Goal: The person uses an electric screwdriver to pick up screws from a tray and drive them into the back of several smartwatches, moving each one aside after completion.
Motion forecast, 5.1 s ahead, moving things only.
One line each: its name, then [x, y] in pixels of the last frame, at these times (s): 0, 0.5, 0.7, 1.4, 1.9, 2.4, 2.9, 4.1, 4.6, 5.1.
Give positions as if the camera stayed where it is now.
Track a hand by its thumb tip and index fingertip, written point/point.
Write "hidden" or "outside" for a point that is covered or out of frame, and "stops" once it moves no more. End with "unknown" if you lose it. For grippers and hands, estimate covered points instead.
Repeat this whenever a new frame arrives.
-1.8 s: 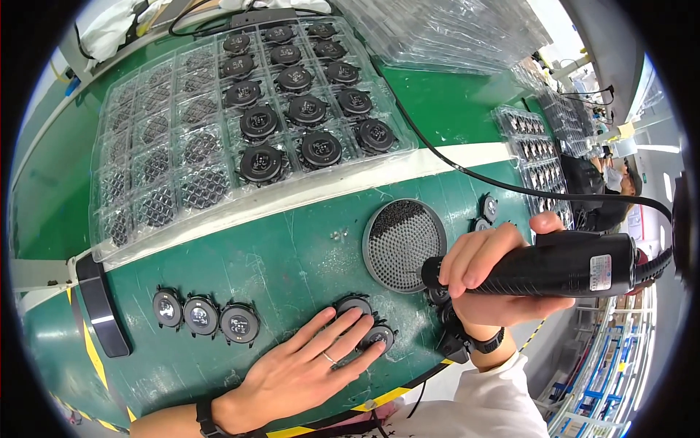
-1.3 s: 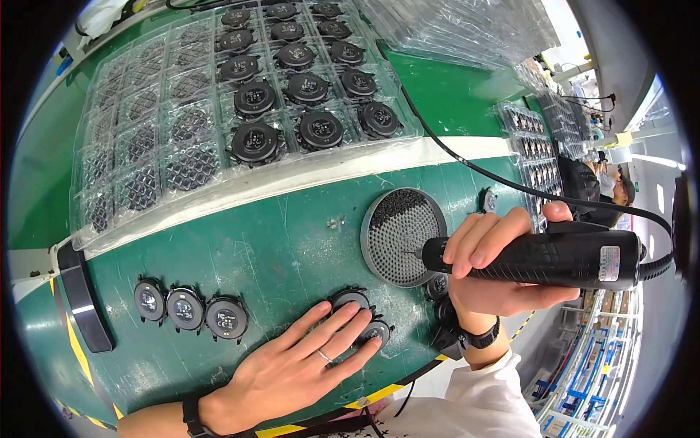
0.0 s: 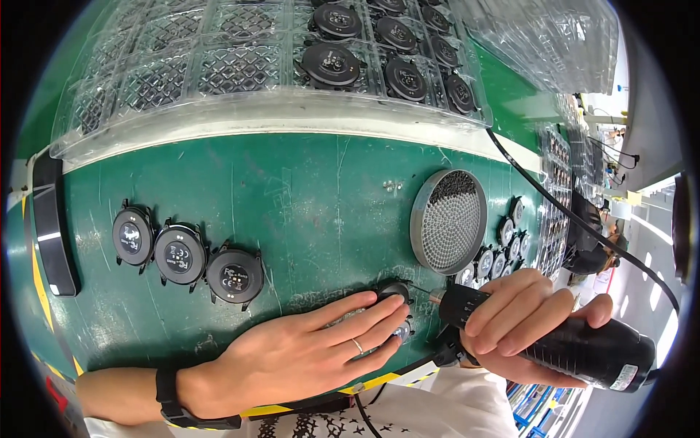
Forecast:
black electric screwdriver: [547, 334] [543, 332] [542, 331] [532, 334] [546, 334] [556, 327] [558, 311] [552, 274] [383, 422] [286, 429]
left hand: [342, 355]/[393, 336] [345, 357]/[395, 336] [343, 355]/[391, 335] [345, 358]/[394, 335] [344, 355]/[400, 333] [345, 351]/[406, 331] [348, 353]/[409, 331] [362, 360]/[408, 331] outside/[243, 428] unknown

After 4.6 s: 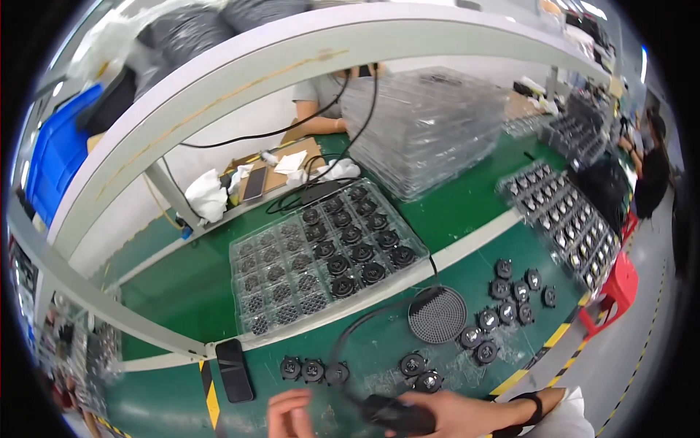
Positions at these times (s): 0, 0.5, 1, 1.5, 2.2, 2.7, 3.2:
black electric screwdriver: [399, 416] [353, 429] [365, 421] [377, 413] [413, 406] [408, 412] [397, 436]
left hand: [315, 404]/[322, 399] outside [223, 426]/[235, 422] [290, 393]/[280, 387] [320, 389]/[326, 388] [359, 376]/[363, 372] [361, 382]/[364, 378]
right hand: [402, 436]/[391, 412] outside outside/[340, 431] outside/[357, 412] outside/[390, 418] outside/[384, 421] outside/[377, 427]

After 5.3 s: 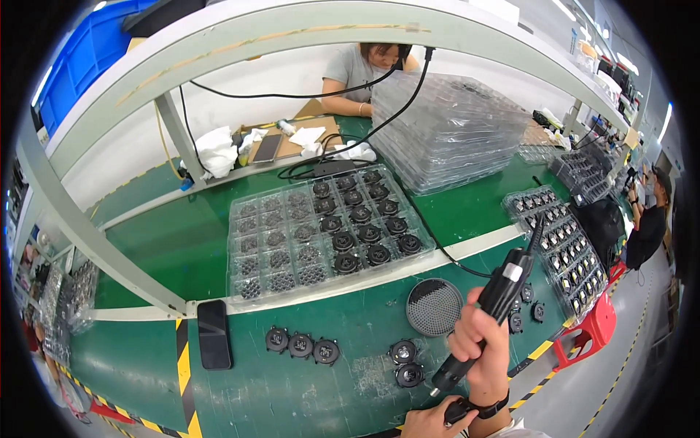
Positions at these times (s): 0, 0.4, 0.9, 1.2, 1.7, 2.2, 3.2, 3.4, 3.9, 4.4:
black electric screwdriver: [483, 320] [474, 336] [496, 334] [497, 349] [512, 315] [496, 266] [488, 268] [488, 266] [488, 285] [476, 316]
left hand: [473, 412]/[459, 401] [457, 407]/[444, 397] [475, 417]/[460, 408] [479, 421]/[459, 414] [463, 425]/[451, 411] [393, 374]/[389, 364] [409, 393]/[420, 372] [408, 390]/[416, 371] [406, 400]/[423, 377] [399, 390]/[420, 368]
right hand: [470, 316]/[472, 298] [460, 334]/[460, 316] [478, 335]/[481, 308] [463, 350]/[479, 319] [513, 297]/[507, 282] [479, 258]/[485, 241] [470, 267]/[480, 250] [467, 268]/[479, 252] [464, 286]/[481, 269] [469, 314]/[492, 293]

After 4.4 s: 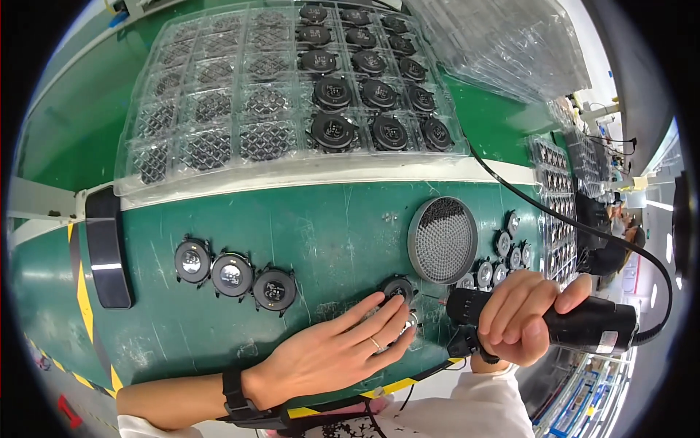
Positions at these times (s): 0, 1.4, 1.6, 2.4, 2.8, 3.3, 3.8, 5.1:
black electric screwdriver: [541, 318] [518, 314] [518, 318] [533, 295] [532, 290] [534, 295] [527, 288] [548, 267]
right hand: [542, 318]/[564, 290] [485, 331]/[533, 305] [490, 328]/[527, 309] [504, 295]/[525, 274] [500, 288]/[519, 266] [499, 320]/[515, 267] [485, 311]/[504, 244] [524, 251]/[551, 230]

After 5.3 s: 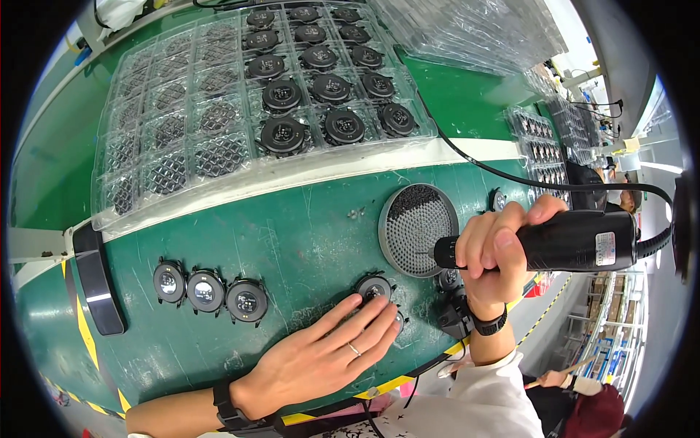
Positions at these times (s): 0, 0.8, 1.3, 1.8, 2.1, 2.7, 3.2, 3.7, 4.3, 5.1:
black electric screwdriver: [538, 245] [498, 312] [470, 318] [463, 309] [459, 307] [459, 310] [459, 308] [459, 307] [517, 256] [525, 277]
black round smartwatch: [374, 290] [370, 278] [373, 279] [380, 282] [378, 281] [381, 278] [381, 278] [381, 277] [369, 280] [365, 273]
black round smartwatch: [389, 321] [387, 306] [390, 305] [395, 305] [393, 305] [395, 303] [396, 304] [395, 304] [391, 304] [387, 297]
left hand: [364, 354]/[388, 327] [361, 349]/[382, 320] [362, 352]/[383, 323] [372, 349]/[385, 325] [370, 349]/[383, 325] [367, 351]/[379, 325] [368, 347]/[376, 327] [367, 347]/[378, 325] [364, 347]/[383, 320] [364, 346]/[382, 314]
right hand: [506, 228]/[535, 203] [481, 329]/[547, 284] [465, 338]/[511, 303] [475, 337]/[514, 301] [472, 331]/[516, 290] [468, 335]/[513, 296] [472, 322]/[511, 283] [472, 321]/[508, 286] [528, 240]/[548, 202] [543, 275]/[570, 252]

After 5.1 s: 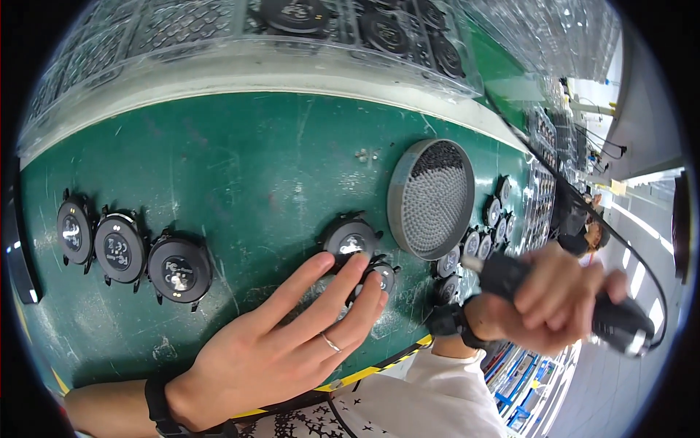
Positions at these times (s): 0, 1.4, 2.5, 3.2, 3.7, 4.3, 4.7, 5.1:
black electric screwdriver: [563, 301] [519, 325] [564, 272] [565, 271] [557, 337] [521, 358] [516, 354] [494, 361]
black round smartwatch: [351, 241] [353, 241] [361, 272] [369, 287] [376, 306] [381, 309] stops
black round smartwatch: [376, 278] [380, 275] [358, 319] [337, 316] [323, 314] [329, 322] [333, 322] [335, 329]
left hand: [338, 336]/[367, 299] [340, 332]/[371, 299] [334, 344]/[348, 337] [364, 356]/[386, 315] [352, 367]/[392, 327] [343, 374]/[381, 331] stops
right hand: [584, 305]/[614, 291] [513, 364]/[578, 336] [571, 254]/[617, 221] [570, 250]/[612, 221] [575, 341]/[611, 317] [530, 389]/[576, 362] [518, 390]/[570, 362] [507, 423]/[561, 399]

